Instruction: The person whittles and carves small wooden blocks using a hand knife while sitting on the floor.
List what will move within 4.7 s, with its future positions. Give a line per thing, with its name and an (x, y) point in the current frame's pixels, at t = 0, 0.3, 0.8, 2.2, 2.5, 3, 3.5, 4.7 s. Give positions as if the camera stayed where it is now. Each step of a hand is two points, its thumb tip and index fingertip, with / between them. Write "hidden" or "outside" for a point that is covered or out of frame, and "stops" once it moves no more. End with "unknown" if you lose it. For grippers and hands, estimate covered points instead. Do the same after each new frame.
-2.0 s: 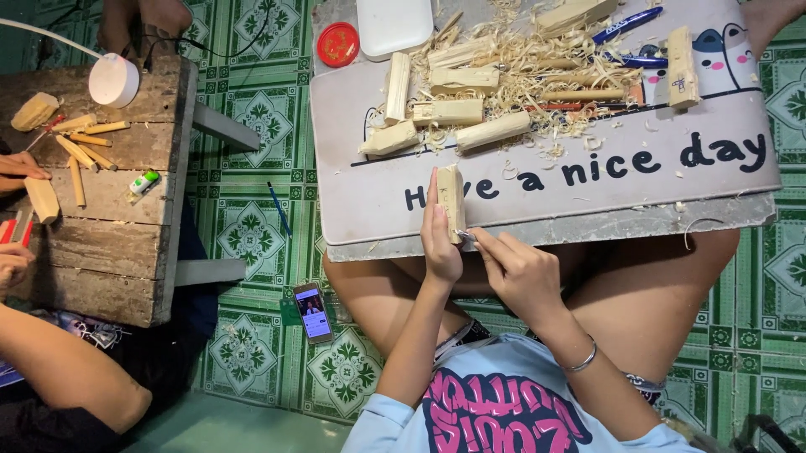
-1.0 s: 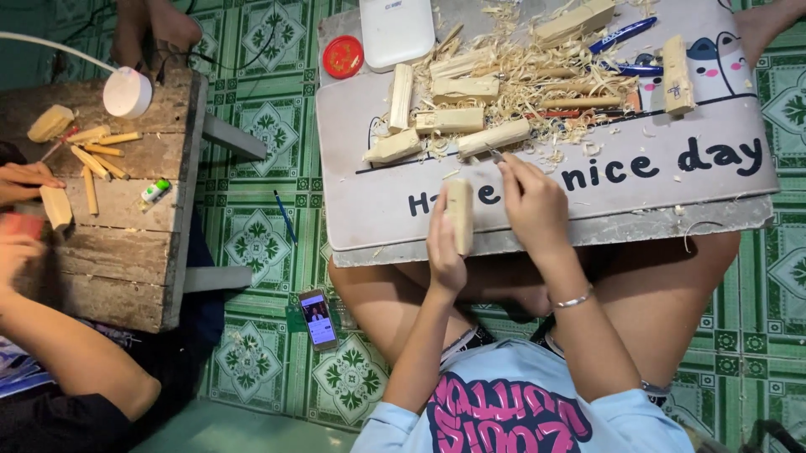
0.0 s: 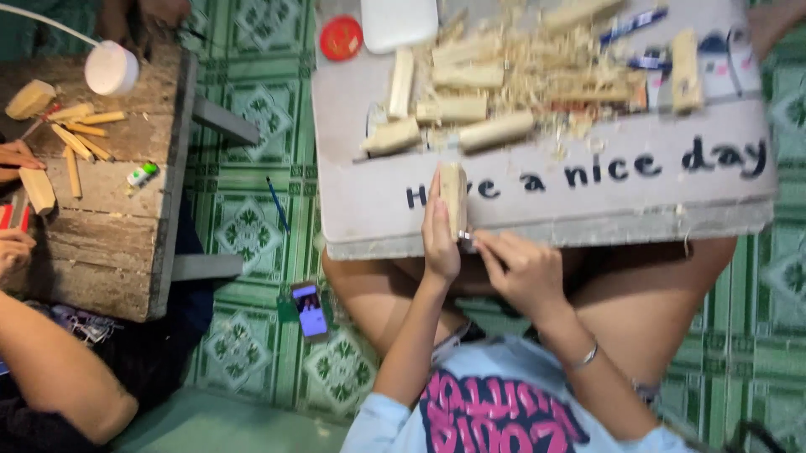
pale wooden block: (453, 200) (454, 200) (456, 204) (452, 201) (453, 199) (455, 201) (467, 212) (451, 209)
small dark-handled carving knife: (477, 240) (476, 238) (479, 192) (478, 233) (481, 230) (484, 221) (522, 143) (478, 248)
left hand: (437, 201)/(439, 167) (439, 203)/(440, 166) (442, 207)/(443, 172) (440, 204)/(436, 169) (441, 205)/(439, 168) (443, 204)/(444, 171) (451, 214)/(452, 180) (425, 198)/(429, 166)
right hand: (475, 245)/(477, 237) (479, 238)/(472, 230) (482, 195)/(480, 187) (480, 236)/(476, 229) (480, 231)/(476, 226) (481, 223)/(484, 225) (518, 150)/(521, 145) (480, 251)/(479, 244)

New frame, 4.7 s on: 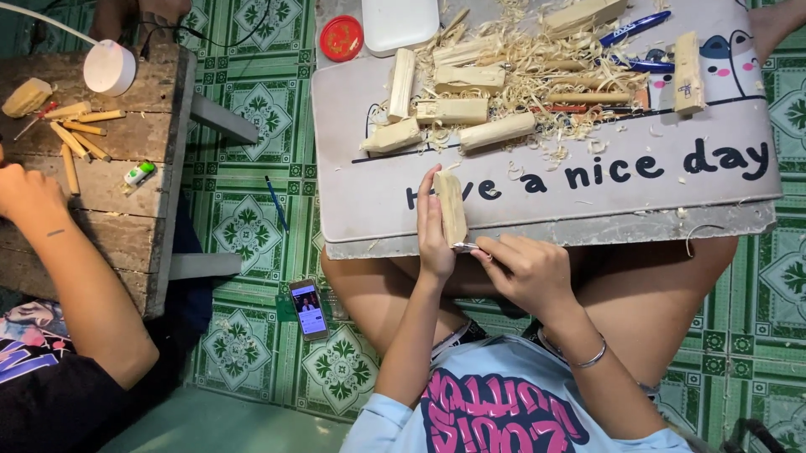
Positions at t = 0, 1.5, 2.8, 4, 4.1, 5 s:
pale wooden block: (451, 209) (464, 202) (460, 202) (493, 217) (473, 211) (462, 200)
small dark-handled carving knife: (477, 248) (498, 199) (488, 209) (502, 179) (516, 175) (493, 201)
left hand: (425, 198)/(429, 166) (462, 205)/(447, 174) (450, 204)/(450, 166) (492, 217)/(494, 176) (464, 205)/(466, 172) (453, 198)/(456, 160)
right hand: (479, 250)/(478, 244) (492, 200)/(488, 196) (485, 208)/(485, 200) (504, 186)/(502, 176) (511, 176)/(510, 168) (489, 201)/(492, 193)

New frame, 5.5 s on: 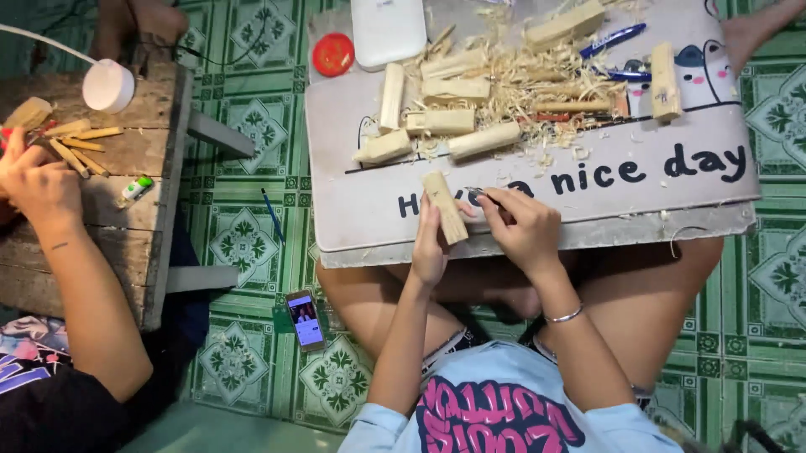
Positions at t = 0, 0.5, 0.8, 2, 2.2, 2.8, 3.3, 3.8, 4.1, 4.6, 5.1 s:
pale wooden block: (445, 208) (455, 210) (470, 212) (451, 207) (454, 205) (456, 203) (451, 211) (447, 212) (446, 212) (436, 204) (435, 191)
small dark-handled carving knife: (486, 195) (490, 199) (495, 197) (480, 201) (482, 198) (487, 192) (530, 148) (531, 163) (515, 175) (471, 206) (467, 215)
left hand: (431, 207)/(434, 175) (466, 215)/(445, 205) (465, 212)/(466, 187) (439, 204)/(442, 170) (442, 204)/(444, 170) (445, 200)/(448, 168) (440, 209)/(443, 177) (434, 208)/(439, 179) (434, 209)/(437, 179) (419, 201)/(410, 172) (420, 193)/(417, 159)
right hand: (481, 198)/(482, 196) (481, 202)/(487, 187) (489, 199)/(485, 188) (478, 203)/(480, 197) (480, 201)/(484, 195) (483, 194)/(488, 187) (524, 152)/(528, 149) (522, 160)/(524, 146) (505, 169)/(506, 156) (469, 208)/(467, 199) (471, 217)/(463, 204)

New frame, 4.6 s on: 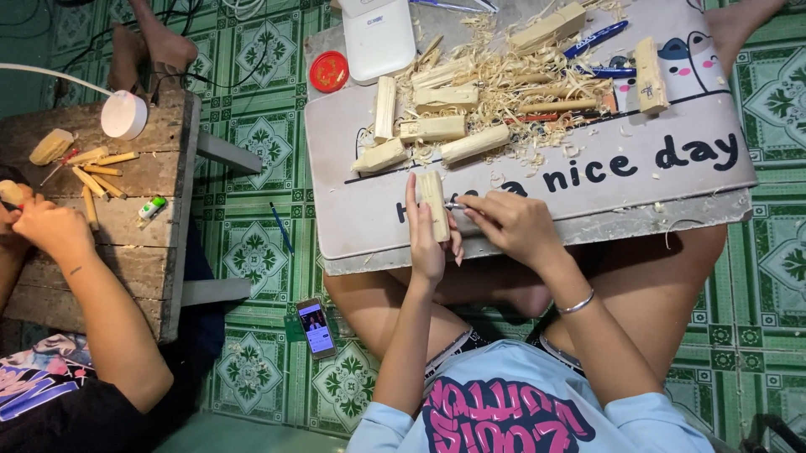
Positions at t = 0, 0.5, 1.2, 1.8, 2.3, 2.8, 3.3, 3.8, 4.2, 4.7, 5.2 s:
pale wooden block: (433, 206) (432, 194) (434, 193) (433, 188) (429, 186) (439, 193) (448, 190) (454, 189) (455, 188) (446, 193) (448, 199)
small dark-handled carving knife: (467, 208) (464, 216) (464, 213) (460, 207) (455, 205) (459, 183) (471, 178) (480, 173) (479, 169) (474, 181) (478, 186)
left hand: (417, 204)/(408, 176) (417, 196)/(414, 163) (422, 197)/(421, 167) (420, 193)/(422, 167) (411, 191)/(416, 163) (429, 198)/(431, 169) (438, 192)/(443, 164) (442, 188)/(451, 164) (440, 185)/(453, 161) (454, 194)/(439, 167) (460, 204)/(448, 161)
right hand: (465, 210)/(463, 200) (467, 218)/(460, 206) (465, 217)/(456, 201) (463, 211)/(454, 196) (458, 209)/(449, 194) (462, 189)/(452, 173) (470, 181)/(467, 170) (474, 175)/(476, 163) (475, 172)/(478, 160) (470, 181)/(470, 174) (476, 186)/(468, 184)

